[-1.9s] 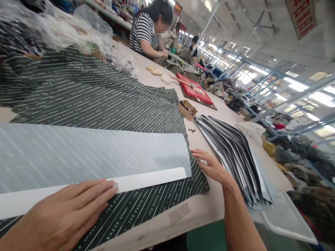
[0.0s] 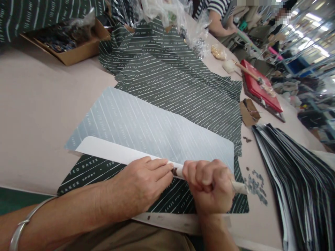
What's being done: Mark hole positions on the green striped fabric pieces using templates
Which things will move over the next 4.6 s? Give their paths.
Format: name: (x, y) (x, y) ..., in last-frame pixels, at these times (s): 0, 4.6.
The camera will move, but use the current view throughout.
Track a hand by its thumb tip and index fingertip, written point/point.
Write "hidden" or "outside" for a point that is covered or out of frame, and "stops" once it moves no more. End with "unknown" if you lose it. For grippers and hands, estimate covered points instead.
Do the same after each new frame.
white-handled hand tool: (209, 179) (247, 166)
left hand: (169, 183)/(174, 177) (173, 148)/(178, 135)
right hand: (218, 165)/(206, 188) (245, 140)/(245, 144)

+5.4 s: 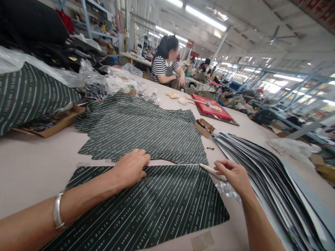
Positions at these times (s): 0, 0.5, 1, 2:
green striped fabric piece with white strip: (144, 206) (116, 211) (126, 230) (121, 239)
left hand: (142, 171)/(146, 168) (119, 194)/(125, 188) (126, 199)/(127, 195) (133, 202)/(131, 201)

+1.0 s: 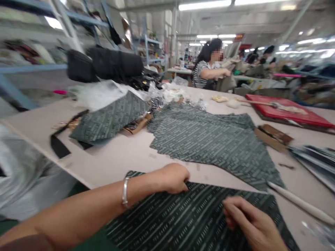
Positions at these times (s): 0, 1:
left hand: (186, 192)/(186, 189) (194, 197)/(192, 196)
right hand: (226, 207)/(224, 213) (201, 197)/(198, 197)

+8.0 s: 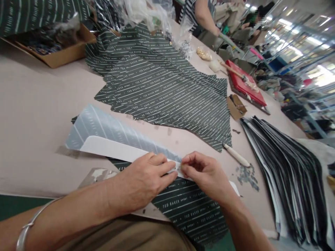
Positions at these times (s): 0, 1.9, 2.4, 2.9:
white-handled hand tool: (237, 156) (234, 170) (207, 172) (212, 178)
green striped fabric piece with white strip: (157, 171) (165, 179) (156, 170) (149, 165)
right hand: (183, 167)/(182, 166) (273, 168)/(269, 170) (234, 155)/(228, 174) (218, 166)/(213, 191)

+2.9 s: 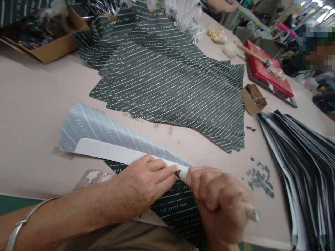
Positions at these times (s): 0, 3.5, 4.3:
white-handled hand tool: (215, 192) (232, 154) (232, 154)
green striped fabric piece with white strip: (147, 167) hidden outside
green striped fabric piece with white strip: hidden (187, 88) (183, 94)
left hand: (169, 185)/(176, 180) (195, 160)/(204, 152) (186, 97)/(191, 93)
right hand: (222, 186)/(214, 211) outside (270, 156)/(263, 165)

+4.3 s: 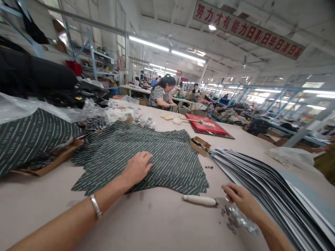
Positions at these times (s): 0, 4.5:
green striped fabric piece with white strip: (147, 164) outside
left hand: (150, 165)/(153, 160) (142, 235)/(140, 237)

